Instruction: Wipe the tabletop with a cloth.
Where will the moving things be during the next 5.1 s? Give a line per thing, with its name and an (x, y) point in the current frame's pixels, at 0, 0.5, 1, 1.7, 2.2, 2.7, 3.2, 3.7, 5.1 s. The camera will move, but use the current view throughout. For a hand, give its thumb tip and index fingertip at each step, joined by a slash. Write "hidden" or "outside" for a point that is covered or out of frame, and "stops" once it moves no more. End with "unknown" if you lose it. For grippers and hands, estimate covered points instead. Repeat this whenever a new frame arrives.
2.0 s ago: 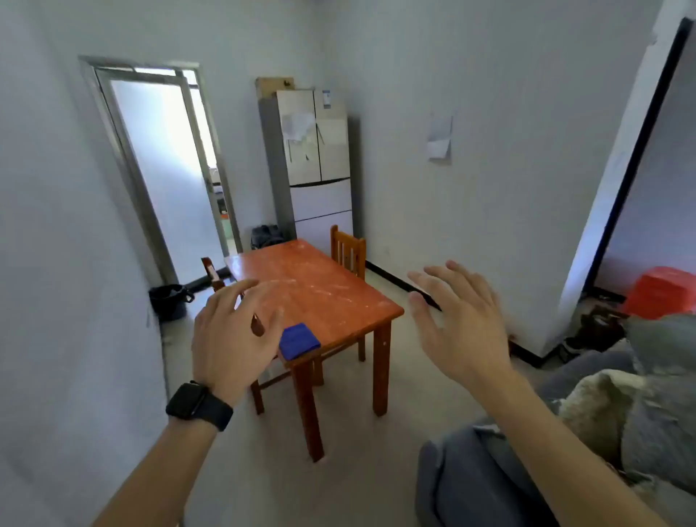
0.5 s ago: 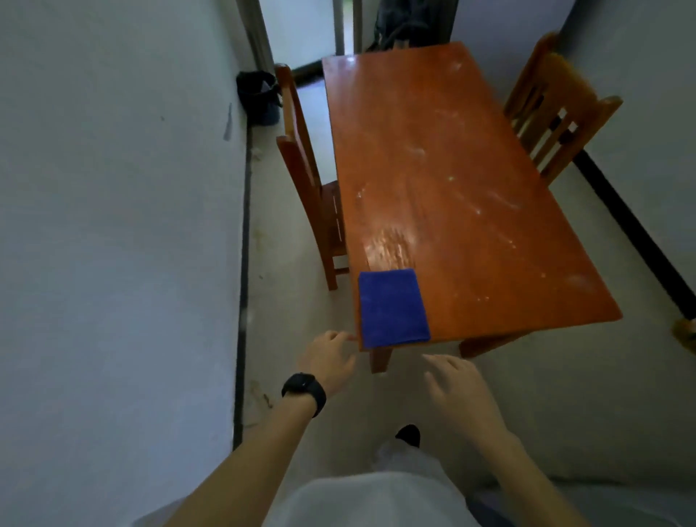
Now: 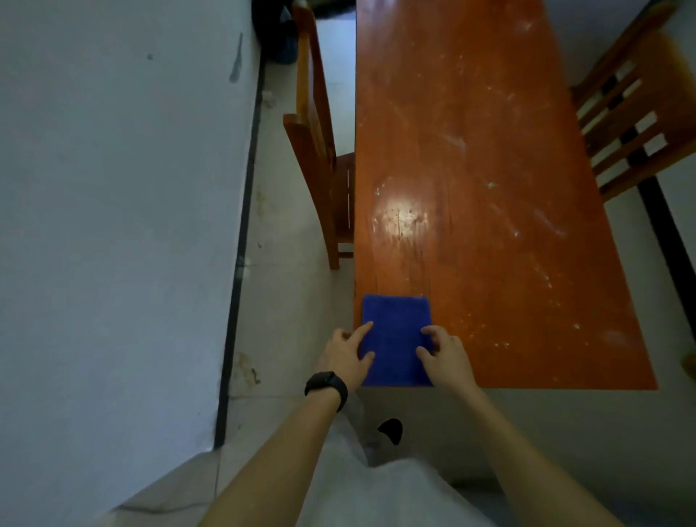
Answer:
blue cloth: (396, 340) (390, 344) (390, 344) (412, 309) (489, 338) (599, 383) (610, 287) (655, 383) (554, 266)
left hand: (374, 351)/(368, 321) (357, 351)/(367, 316) (363, 347)/(369, 315) (389, 286)/(386, 283) (485, 325)/(473, 298) (603, 369)/(598, 352) (540, 357)/(514, 310) stops
right hand: (417, 347)/(422, 327) (412, 360)/(414, 333) (415, 363)/(413, 336) (446, 312)/(451, 305) (526, 328)/(527, 322) (614, 378)/(602, 360) (630, 308)/(618, 281) (692, 392)/(655, 367) (579, 275)/(560, 259)

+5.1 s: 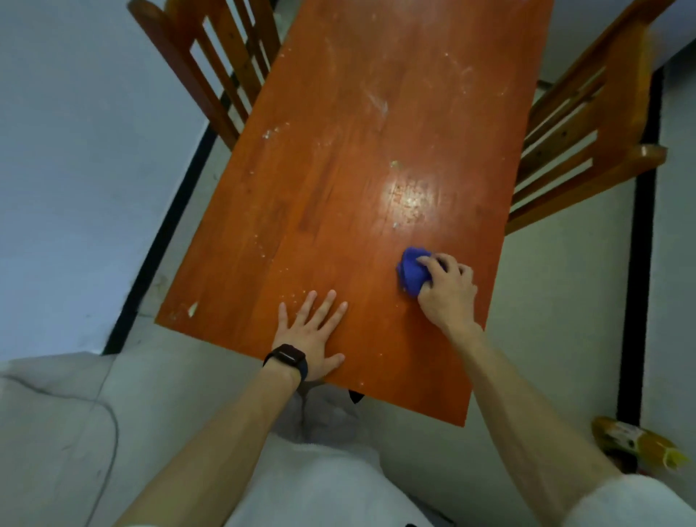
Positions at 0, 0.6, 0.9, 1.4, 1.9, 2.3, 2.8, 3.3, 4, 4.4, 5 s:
blue cloth: (414, 271) (378, 261) (346, 336) (357, 326) (328, 434) (265, 264) (307, 407) (180, 246) (148, 297) (259, 363) (291, 364)
left hand: (346, 355)/(344, 301) (337, 339)/(333, 295) (275, 343)/(257, 298) (266, 349)/(255, 304) (201, 338)/(191, 295) (194, 336)/(188, 293) (192, 332)/(182, 295) (189, 332)/(176, 298) (156, 359)/(154, 330) (159, 357)/(156, 326) (175, 343)/(150, 318)
right hand: (427, 286)/(421, 264) (402, 263)/(381, 247) (361, 340)/(347, 334) (382, 326)/(364, 314) (347, 422)/(331, 417) (285, 269)/(271, 243) (321, 420)/(307, 402) (196, 251)/(176, 228) (154, 285)/(141, 275) (268, 366)/(264, 374) (311, 393)/(290, 386)

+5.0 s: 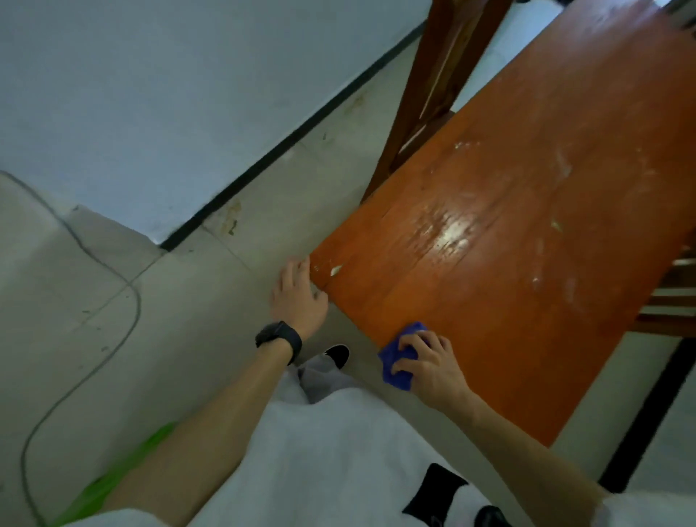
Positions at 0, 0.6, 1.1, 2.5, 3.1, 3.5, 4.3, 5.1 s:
blue cloth: (400, 356) (516, 344) (516, 355) (352, 254) (312, 236) (453, 281) (382, 171) (460, 213)
left hand: (319, 289)/(304, 256) (354, 312)/(365, 275) (346, 309)/(366, 273) (299, 242)/(333, 232) (343, 206)/(375, 206) (402, 200)/(428, 209) (430, 151)/(459, 169) (444, 141)/(468, 153)
right hand: (410, 390)/(395, 376) (521, 369)/(528, 339) (527, 389)/(526, 355) (342, 280)/(356, 251) (325, 256)/(332, 229) (424, 291)/(450, 285) (384, 196)/(393, 172) (429, 214)/(463, 219)

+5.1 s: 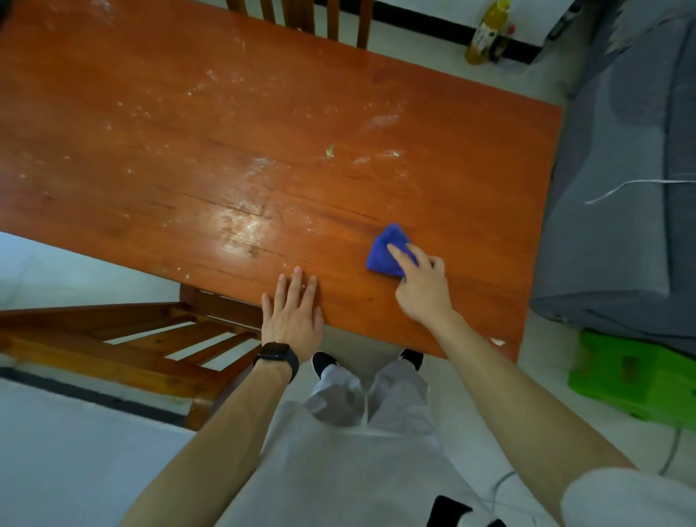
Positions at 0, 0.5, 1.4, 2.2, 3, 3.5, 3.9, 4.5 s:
blue cloth: (389, 252) (402, 253) (436, 127) (398, 43) (364, 123) (345, 128) (379, 103) (395, 158)
left hand: (318, 305)/(312, 272) (313, 307)/(311, 274) (323, 200)/(310, 167) (342, 193)/(302, 165) (339, 196)/(300, 165) (339, 196)/(300, 165) (340, 196)/(301, 164) (312, 225)/(292, 196)
right hand: (410, 283)/(393, 247) (422, 281)/(406, 249) (447, 130)/(437, 115) (420, 64)/(406, 39) (392, 128)/(364, 119) (376, 136)/(348, 117) (408, 115)/(388, 96) (419, 183)/(404, 156)

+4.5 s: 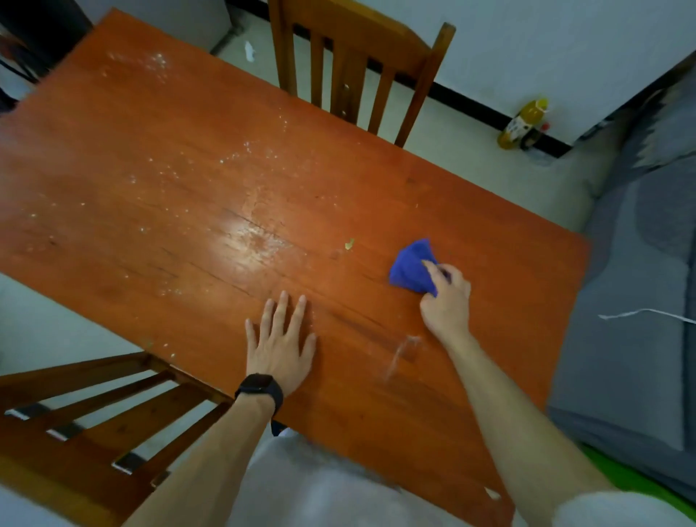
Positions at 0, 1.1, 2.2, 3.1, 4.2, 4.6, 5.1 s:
blue cloth: (414, 268) (410, 334) (350, 449) (500, 513) (359, 318) (337, 266) (481, 173)
left hand: (315, 330)/(301, 294) (302, 411)/(286, 357) (304, 413)/(289, 359) (325, 443)/(334, 390) (355, 313)/(362, 289) (308, 246)/(290, 220) (303, 245)/(283, 222)
right hand: (435, 301)/(425, 267) (430, 365)/(424, 330) (370, 479)/(360, 431) outside/(509, 511) (353, 311)/(349, 279) (338, 287)/(325, 259) (476, 176)/(493, 158)

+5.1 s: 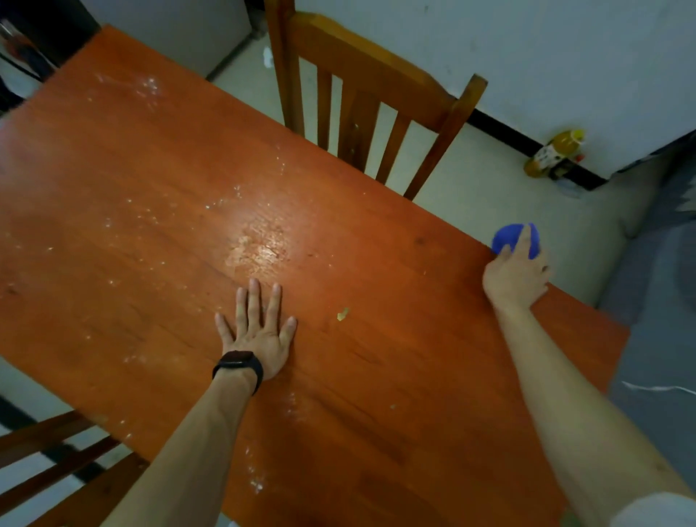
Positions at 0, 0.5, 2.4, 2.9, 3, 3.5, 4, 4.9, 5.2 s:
blue cloth: (515, 242) (473, 235) (419, 390) (307, 427) (293, 487) (256, 474) (217, 457) outside outside
left hand: (294, 315)/(274, 284) (298, 312)/(279, 280) (295, 325)/(282, 288) (251, 454)/(243, 408) (244, 455)/(241, 409) (190, 520)/(180, 457) (195, 524)/(179, 464) outside/(207, 479) outside/(215, 485)
right hand: (509, 246)/(532, 226) (471, 255)/(482, 218) (417, 402)/(420, 368) (327, 456)/(296, 422) (319, 501)/(282, 475) (281, 483)/(251, 451) (242, 462)/(210, 432) outside outside

